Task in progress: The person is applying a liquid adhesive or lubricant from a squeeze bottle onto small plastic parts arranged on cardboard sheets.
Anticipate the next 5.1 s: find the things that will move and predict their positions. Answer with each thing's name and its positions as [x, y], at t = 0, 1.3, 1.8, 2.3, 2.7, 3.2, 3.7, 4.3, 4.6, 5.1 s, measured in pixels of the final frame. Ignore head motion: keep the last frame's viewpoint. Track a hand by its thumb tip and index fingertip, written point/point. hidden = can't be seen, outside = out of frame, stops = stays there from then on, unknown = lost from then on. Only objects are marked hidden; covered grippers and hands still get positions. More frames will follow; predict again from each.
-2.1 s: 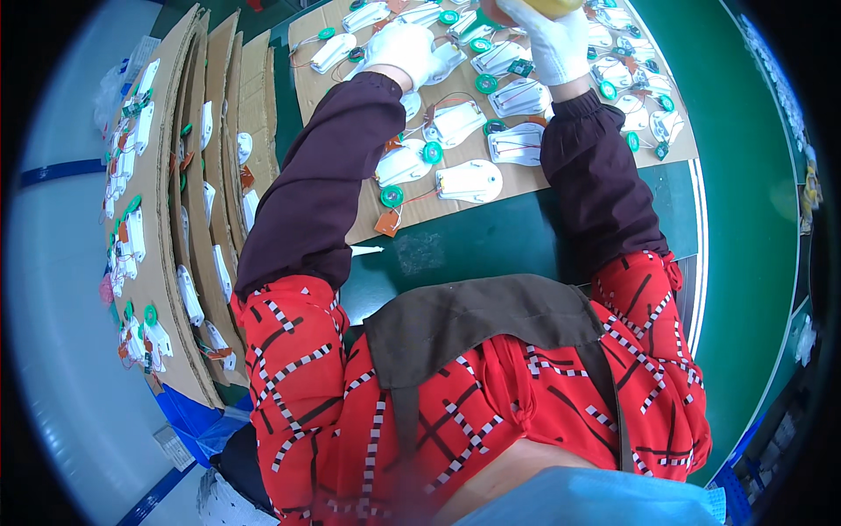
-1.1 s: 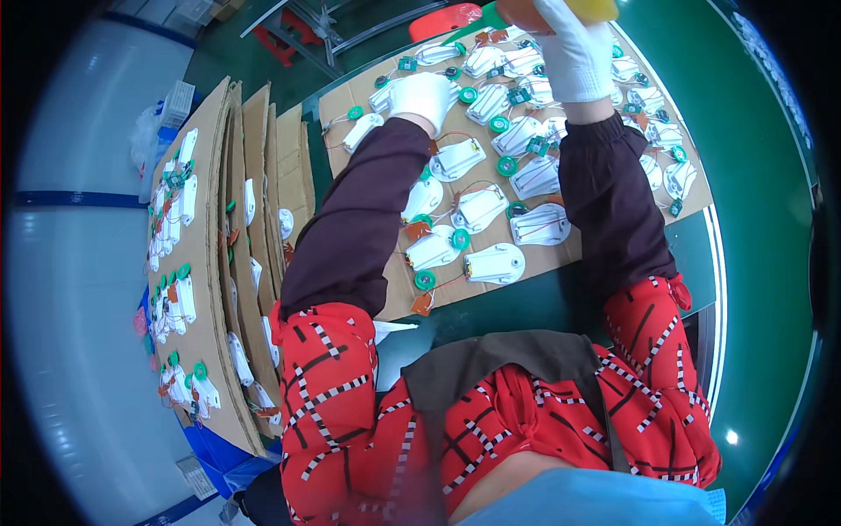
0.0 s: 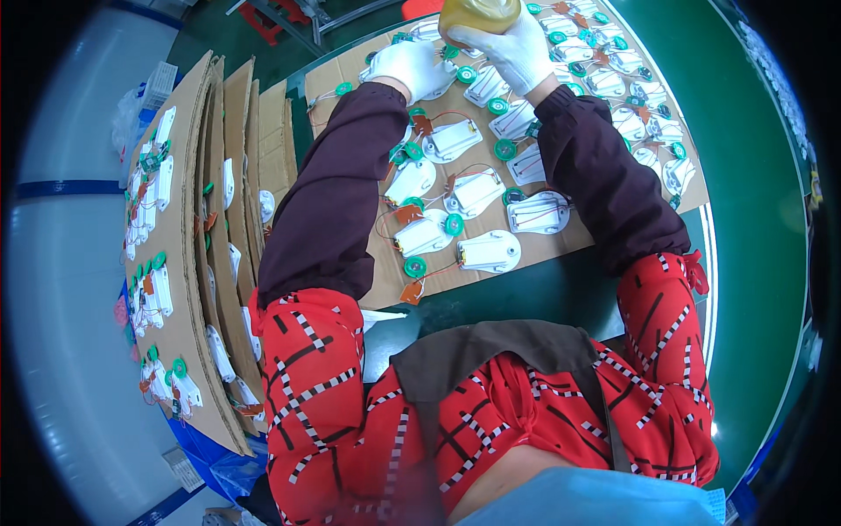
yellow squeeze bottle with green nozzle: [480, 16] [496, 16] outside outside outside outside [381, 11] [383, 18] [386, 18] [392, 19]
left hand: [455, 68]/[428, 53] [449, 71]/[429, 67] [455, 70]/[427, 65] [373, 69]/[368, 56] [385, 67]/[382, 63] [373, 65]/[369, 61] [369, 67]/[365, 64] [363, 70]/[360, 67] [365, 79]/[361, 75] [366, 77]/[363, 73]
right hand: [449, 35]/outside [468, 32]/outside outside outside [402, 8]/outside [381, 29]/outside [358, 44]/[382, 4] [361, 51]/[385, 8] unknown

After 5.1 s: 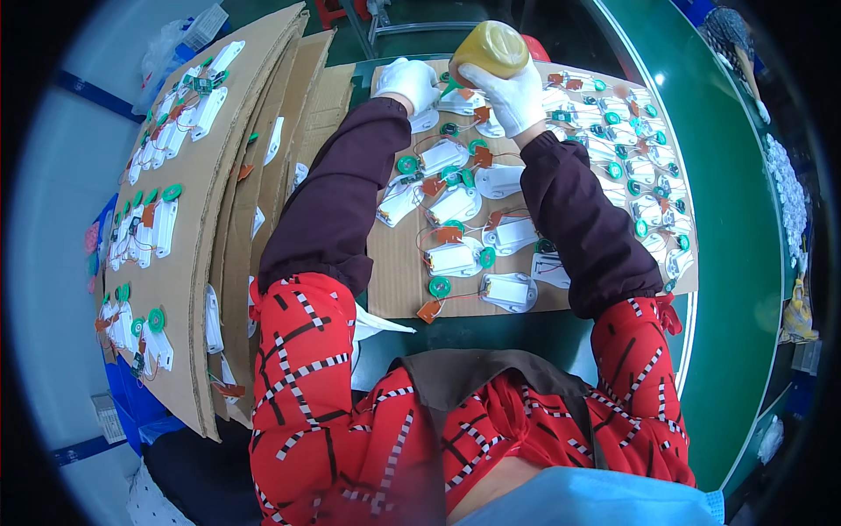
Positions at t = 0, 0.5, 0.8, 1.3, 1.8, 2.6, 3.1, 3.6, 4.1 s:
yellow squeeze bottle with green nozzle: [491, 51] [500, 50] [497, 47] [482, 49] [502, 44] [598, 51] [503, 43] [489, 48] [505, 53]
right hand: [458, 74]/[489, 42] [474, 63]/[494, 41] [474, 59]/[494, 38] [453, 71]/[482, 38] [472, 60]/[498, 35] [588, 54]/[586, 37] [477, 52]/[499, 34] [463, 64]/[486, 40] [482, 69]/[500, 44]

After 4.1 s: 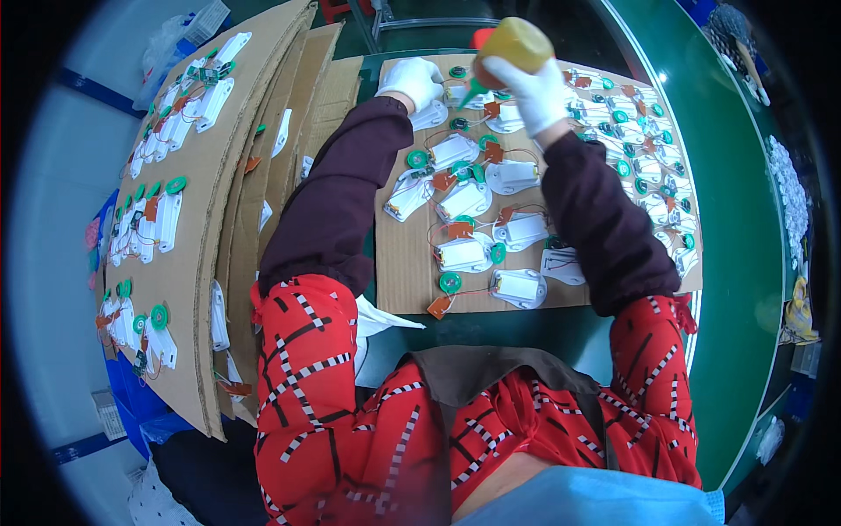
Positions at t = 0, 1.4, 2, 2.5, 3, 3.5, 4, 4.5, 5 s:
yellow squeeze bottle with green nozzle: [514, 49] [638, 61] [587, 48] [577, 46] [566, 44] [579, 51] [585, 52] [600, 53] [755, 173]
left hand: [436, 89]/[436, 84] [509, 82]/[503, 76] [512, 72]/[506, 70] [522, 90]/[509, 63] [517, 94]/[510, 65] [520, 93]/[509, 67] [523, 93]/[510, 66] [522, 90]/[509, 66] [513, 87]/[492, 71]
right hand: [491, 64]/[508, 39] [630, 55]/[631, 41] [560, 53]/[586, 34] [549, 52]/[580, 34] [538, 57]/[568, 27] [553, 60]/[580, 34] [559, 59]/[587, 41] [575, 52]/[597, 42] [749, 184]/[757, 161]

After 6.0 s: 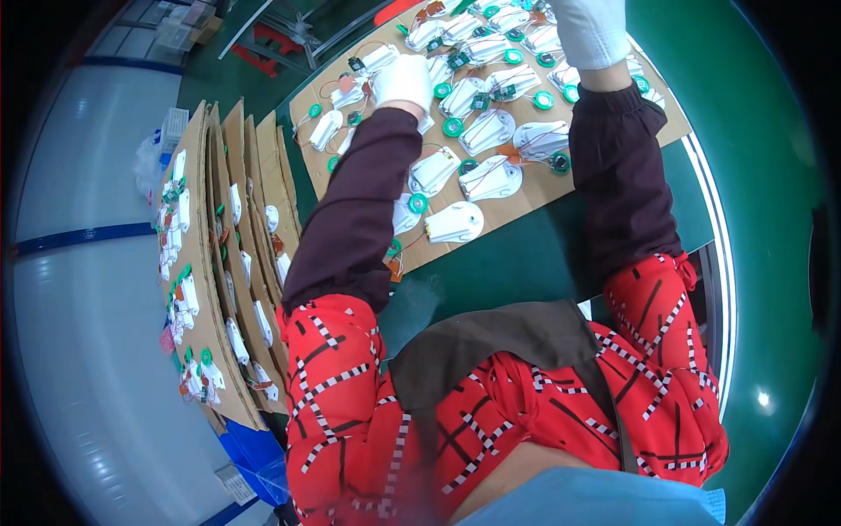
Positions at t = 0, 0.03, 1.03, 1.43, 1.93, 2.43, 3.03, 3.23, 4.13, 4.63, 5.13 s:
yellow squeeze bottle with green nozzle: hidden hidden [477, 0] [457, 18] [451, 25] [437, 27] [441, 27] [446, 26] [447, 26] [440, 21] hidden
left hand: [425, 73]/[422, 71] [426, 73]/[422, 71] [407, 77]/[405, 73] [406, 86]/[405, 82] [406, 88]/[406, 84] [403, 84]/[401, 82] [407, 86]/[404, 84] [408, 86]/[405, 83] [404, 86]/[401, 82] [362, 71]/[357, 52] [453, 87]/[440, 78]
right hand: outside outside outside [429, 32]/outside [424, 43]/[440, 3] [418, 51]/[422, 10] [418, 49]/[419, 6] [421, 46]/[427, 3] [418, 52]/[427, 20] outside outside

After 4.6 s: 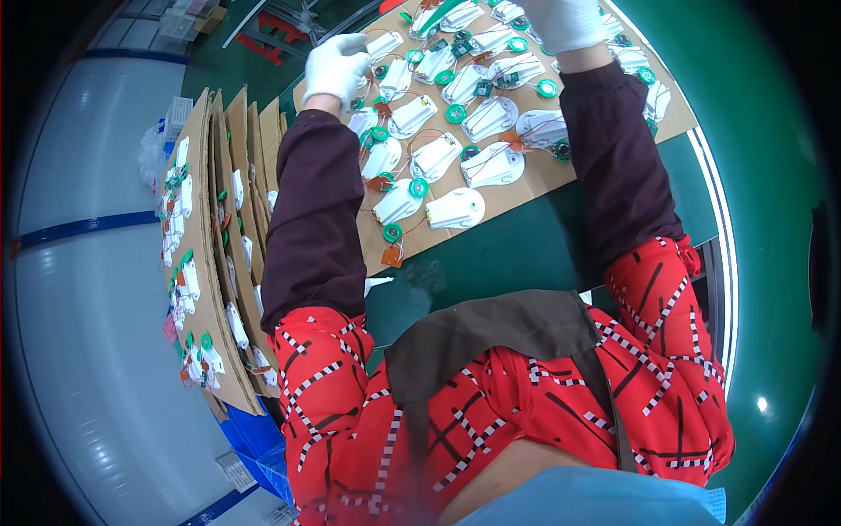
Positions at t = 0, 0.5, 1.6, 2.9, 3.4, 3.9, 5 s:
yellow squeeze bottle with green nozzle: [444, 9] hidden [504, 46] [492, 57] [490, 60] hidden [484, 59]
left hand: [369, 58]/[363, 40] [459, 76]/[446, 67] [441, 93]/[428, 79] [441, 97]/[430, 88] [442, 99]/[433, 89] [434, 99]/[426, 93] [422, 99]/[415, 93]
right hand: outside outside [484, 44]/[503, 12] [484, 46]/[495, 13] [477, 52]/[491, 15] unknown

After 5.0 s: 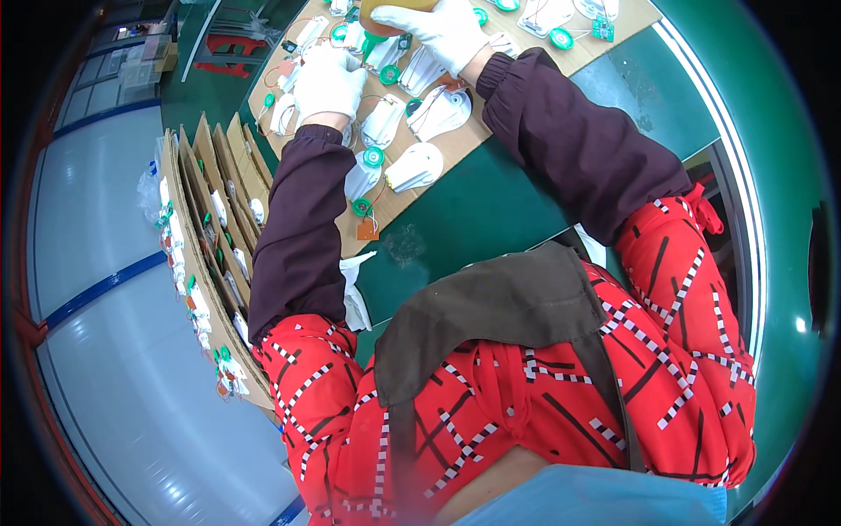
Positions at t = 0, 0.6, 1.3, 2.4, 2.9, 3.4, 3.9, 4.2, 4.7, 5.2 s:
yellow squeeze bottle with green nozzle: [394, 12] [388, 16] [385, 21] [380, 24] [389, 26] [402, 10] [398, 14] [388, 24] stops
left hand: [360, 71]/[353, 67] [359, 70]/[353, 67] [360, 71]/[356, 67] [347, 69]/[336, 53] [322, 78]/[315, 60] [349, 69]/[353, 53] [335, 88]/[339, 77] [334, 88]/[339, 80] [334, 84]/[339, 76] [312, 77]/[325, 63]
right hand: [375, 16]/outside [369, 26]/outside [367, 32]/outside [365, 30]/outside [374, 8]/outside [383, 2]/outside [382, 4]/outside [365, 40]/outside [372, 57]/[372, 28] [372, 52]/[374, 27]

